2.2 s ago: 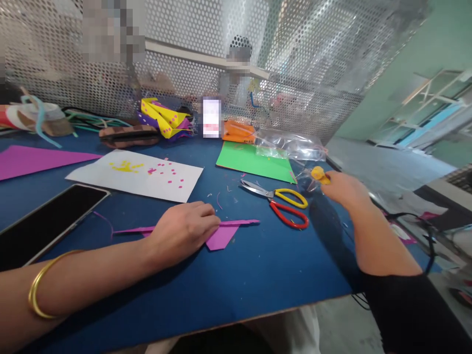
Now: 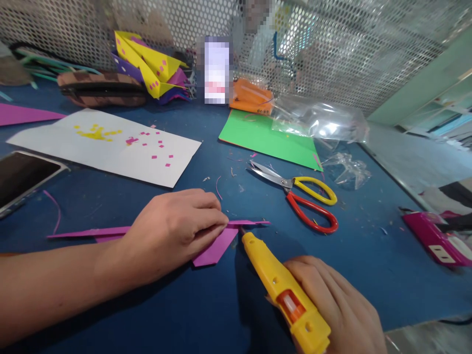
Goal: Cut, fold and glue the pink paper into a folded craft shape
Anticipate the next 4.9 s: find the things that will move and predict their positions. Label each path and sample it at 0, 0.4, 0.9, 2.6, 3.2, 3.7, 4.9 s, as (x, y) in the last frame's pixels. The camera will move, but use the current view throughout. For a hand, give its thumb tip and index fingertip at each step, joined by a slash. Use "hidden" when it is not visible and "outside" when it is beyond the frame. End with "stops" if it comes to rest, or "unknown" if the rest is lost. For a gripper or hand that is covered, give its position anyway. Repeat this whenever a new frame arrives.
yellow hot glue gun: (285, 293) (286, 293) (287, 292) (361, 162) (356, 170) stops
folded pink paper craft: (204, 246) (204, 245) (204, 245) (219, 240) (219, 241) (220, 240) (207, 240)
left hand: (225, 221)/(228, 229) (224, 221)/(228, 229) (223, 222)/(228, 228) (220, 244)/(221, 243) (219, 245)/(213, 250) (218, 244)/(217, 245) (189, 250)/(184, 265)
right hand: (280, 296)/(281, 276) (285, 293)/(284, 281) (284, 293)/(285, 281) (351, 171)/(356, 172) (271, 247)/(247, 220) (270, 250)/(242, 230) (268, 253)/(244, 232)

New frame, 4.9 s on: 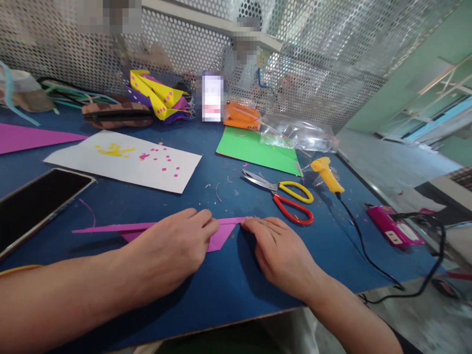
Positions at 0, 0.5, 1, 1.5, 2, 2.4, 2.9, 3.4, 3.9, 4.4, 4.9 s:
folded pink paper craft: (212, 232) (212, 232) (214, 235) (209, 233) (204, 233) (189, 233) (199, 231) (201, 221) (202, 220) (211, 217) (220, 222)
left hand: (198, 241)/(195, 253) (194, 238)/(201, 244) (194, 241)/(201, 240) (190, 247)/(190, 252) (189, 243)/(198, 240) (189, 221)/(187, 223) (190, 220)/(191, 223) (199, 211)/(195, 213) (213, 216)/(205, 224) (217, 197)/(212, 210) (216, 212)/(211, 224)
right hand: (259, 239)/(241, 224) (259, 224)/(241, 214) (232, 244)/(221, 239) (231, 238)/(217, 222) (218, 249)/(206, 233) (222, 239)/(209, 233) (227, 201)/(219, 204) (239, 214)/(232, 217) (242, 209)/(236, 211) (236, 211)/(236, 220) (231, 210)/(227, 212)

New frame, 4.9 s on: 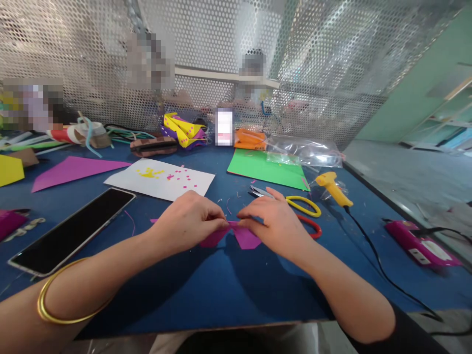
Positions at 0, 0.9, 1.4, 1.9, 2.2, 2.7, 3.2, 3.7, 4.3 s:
folded pink paper craft: (231, 230) (253, 227) (256, 220) (252, 223) (250, 218) (238, 234) (233, 228) (235, 240) (247, 260)
left hand: (227, 221)/(223, 232) (227, 207)/(221, 224) (225, 203)/(219, 215) (220, 197)/(212, 202) (222, 181)/(217, 189) (222, 191)/(216, 201) (216, 186)/(213, 195) (218, 185)/(215, 198) (244, 287)/(250, 280)
right hand: (240, 220)/(237, 222) (250, 216)/(249, 225) (255, 210)/(255, 219) (251, 216)/(250, 224) (250, 211)/(250, 218) (238, 223)/(238, 229) (247, 209)/(237, 206) (251, 252)/(237, 252) (263, 283)/(246, 273)

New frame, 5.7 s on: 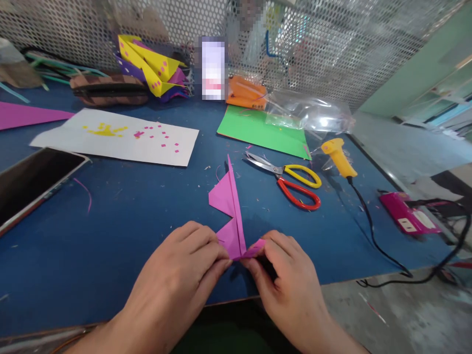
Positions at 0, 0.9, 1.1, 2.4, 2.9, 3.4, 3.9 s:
left hand: (227, 253)/(231, 263) (231, 249)/(230, 259) (237, 249)/(227, 260) (238, 288)/(233, 266) (233, 288)/(232, 265) (244, 298)/(239, 266) (235, 290)/(236, 270)
right hand: (252, 253)/(251, 262) (247, 248)/(257, 258) (248, 247)/(256, 255) (243, 246)/(257, 251) (245, 248)/(259, 252) (252, 276)/(244, 248) (253, 294)/(245, 260)

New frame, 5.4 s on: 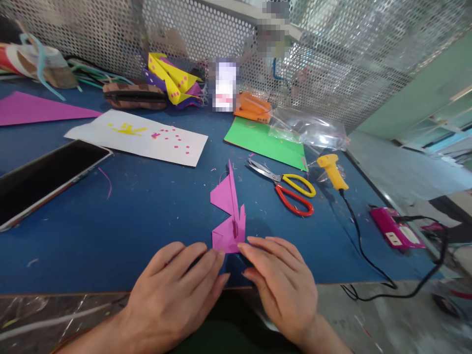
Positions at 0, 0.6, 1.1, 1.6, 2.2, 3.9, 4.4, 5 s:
folded pink paper craft: (230, 215) (231, 216) (230, 216) (231, 216) (232, 220) (232, 169) (244, 165) (239, 191)
left hand: (223, 270)/(226, 260) (223, 271)/(227, 261) (229, 277)/(234, 258) (232, 280)/(234, 257) (225, 252)/(234, 240) unknown
right hand: (253, 265)/(240, 250) (246, 284)/(238, 256) (246, 281)/(240, 254) (259, 249)/(255, 236) (238, 246)/(242, 259) (247, 193)/(246, 179) (272, 198)/(259, 191) (247, 212)/(243, 206)

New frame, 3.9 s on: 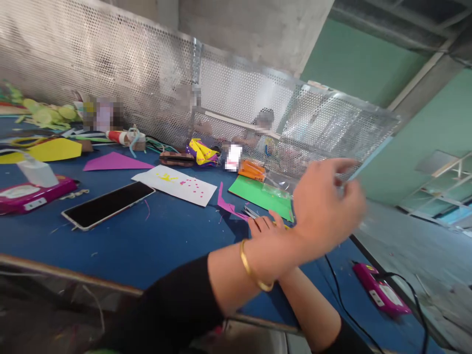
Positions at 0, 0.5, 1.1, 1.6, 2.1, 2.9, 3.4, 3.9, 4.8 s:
folded pink paper craft: (233, 210) (240, 208) (236, 227) (233, 233) (232, 232) (232, 227) stops
left hand: (338, 183)/(329, 193) (241, 223)/(250, 222) (233, 229)/(236, 233) (227, 247)/(230, 250) (230, 250)/(229, 255) (228, 245)/(221, 251) (227, 241)/(219, 248) (229, 240)/(227, 239) (220, 274)/(233, 253)
right hand: (242, 231)/(242, 220) (257, 233)/(250, 227) (240, 243)/(237, 239) (239, 251)/(236, 257) (234, 249)/(234, 256) (234, 248)/(236, 253) (234, 247)/(239, 254) (233, 244)/(241, 251) (233, 254)/(243, 253)

